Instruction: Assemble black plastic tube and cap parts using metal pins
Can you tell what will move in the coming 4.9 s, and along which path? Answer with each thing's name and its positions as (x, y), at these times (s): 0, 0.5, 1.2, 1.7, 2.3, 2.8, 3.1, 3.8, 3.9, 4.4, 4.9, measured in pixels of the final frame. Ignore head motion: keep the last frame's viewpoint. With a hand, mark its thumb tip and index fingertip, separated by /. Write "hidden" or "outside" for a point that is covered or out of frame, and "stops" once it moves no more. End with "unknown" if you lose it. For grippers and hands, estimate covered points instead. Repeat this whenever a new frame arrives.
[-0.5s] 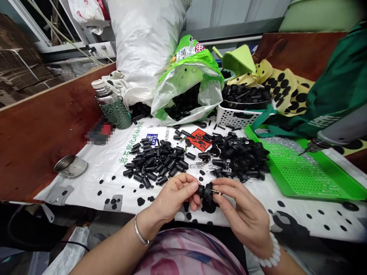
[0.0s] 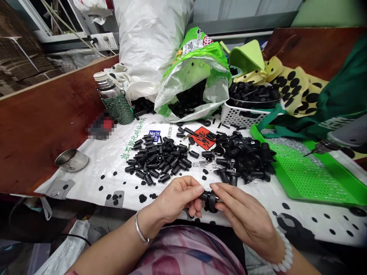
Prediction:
black plastic tube and cap assembly: (210, 200) (203, 194) (201, 188) (203, 187) (199, 185) (206, 189) (209, 188) (207, 191) (206, 193) (251, 143) hidden
left hand: (206, 185)/(201, 192) (197, 178)/(195, 189) (197, 191)/(197, 188) (197, 176)/(196, 180) (195, 174)/(194, 179) (200, 183)/(198, 182) (204, 189)/(204, 187) (203, 195)/(205, 192) (203, 201)/(205, 195) (199, 191)/(198, 168) (191, 183)/(196, 175)
right hand: (221, 203)/(210, 188) (211, 203)/(201, 180) (205, 192)/(196, 183) (204, 189)/(199, 167) (204, 199)/(200, 175) (205, 188)/(206, 203) (207, 192)/(202, 190) (206, 191)/(204, 200) (204, 189)/(207, 206) (253, 148)/(257, 142) (204, 161)/(204, 161)

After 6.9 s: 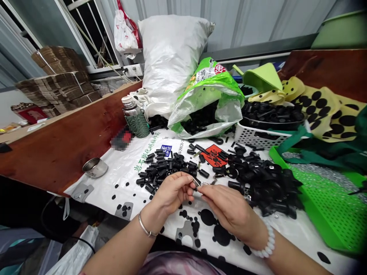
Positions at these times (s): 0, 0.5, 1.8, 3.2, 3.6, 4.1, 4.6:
black plastic cap: hidden hidden (194, 185) (195, 207) (192, 208) (192, 211) (197, 214)
small metal pin: (196, 189) (212, 183) (203, 186) (197, 209) (194, 212) hidden hidden
left hand: (195, 177)/(192, 180) (187, 156)/(184, 153) (196, 181)/(198, 178) (199, 221)/(200, 197) (196, 218)/(200, 209) (194, 216)/(199, 223) (192, 214)/(193, 230)
right hand: (209, 198)/(195, 192) (218, 183)/(212, 178) (213, 191)/(208, 186) (205, 214)/(196, 211) (202, 213)/(192, 212) (201, 213)/(192, 214) (195, 231)/(189, 200)

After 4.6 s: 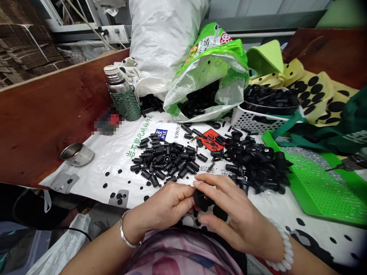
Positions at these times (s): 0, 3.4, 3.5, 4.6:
left hand: (196, 199)/(197, 213) (196, 129)/(191, 133) (196, 129)/(190, 133) (195, 137)/(192, 136)

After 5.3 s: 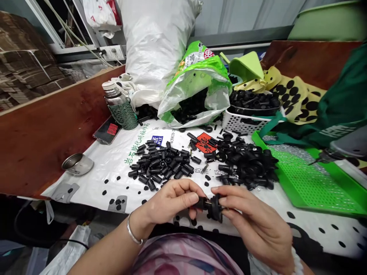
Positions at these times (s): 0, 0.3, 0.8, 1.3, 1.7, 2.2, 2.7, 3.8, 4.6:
black plastic cap: (215, 208) (202, 208) (203, 209) (202, 206) (199, 205) (199, 201) (200, 202) (255, 153) hidden
small metal pin: (222, 209) (217, 210) (209, 211) (208, 208) (207, 205) (206, 202) hidden hidden hidden
left hand: (202, 196)/(203, 198) (194, 182)/(201, 188) (198, 184)/(207, 191) (195, 182)/(205, 183) (194, 182)/(204, 184) (193, 190)/(201, 176) (192, 190)/(200, 173) (177, 163)/(181, 157) (164, 160)/(168, 157)
right hand: (229, 207)/(222, 204) (217, 211)/(206, 209) (215, 213)/(206, 210) (202, 217)/(199, 197) (202, 216)/(195, 193) (200, 203)/(194, 198) (198, 206)/(193, 201) (249, 155)/(256, 146) (216, 169)/(210, 169)

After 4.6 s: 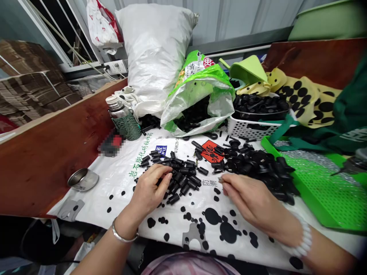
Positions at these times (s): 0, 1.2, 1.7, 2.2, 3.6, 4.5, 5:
small metal pin: (220, 180) hidden hidden (229, 196) hidden (196, 208) (194, 209)
black plastic cap: hidden hidden hidden (178, 159) (186, 209) (188, 205) (189, 206)
left hand: (169, 175)/(173, 171) (158, 158)/(166, 157) (185, 167)/(181, 162) (181, 158)/(176, 155) (195, 214)/(196, 197) (185, 203)/(194, 201) (187, 203)/(194, 202)

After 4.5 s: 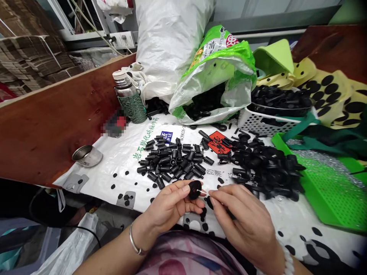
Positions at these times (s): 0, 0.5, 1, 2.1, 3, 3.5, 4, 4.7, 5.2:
small metal pin: (203, 192) (201, 194) hidden hidden (208, 200) (210, 205) (210, 213) (207, 203) (209, 210)
black plastic cap: (194, 189) (195, 191) (199, 200) (202, 204) (202, 204) (204, 205) (206, 214) (202, 204) (205, 212)
left hand: (192, 187)/(200, 187) (194, 188)/(199, 187) (200, 192)/(205, 195) (204, 195)/(205, 196) (199, 202)/(197, 217) (201, 204)/(193, 219) (204, 209)/(199, 227) (200, 203)/(199, 214) (201, 209)/(198, 224)
right hand: (216, 199)/(207, 196) (213, 201)/(203, 197) (211, 203)/(202, 204) (217, 206)/(206, 204) (207, 213)/(203, 191) (199, 217)/(205, 200) (204, 232)/(203, 203) (202, 214)/(199, 195) (207, 231)/(201, 199)

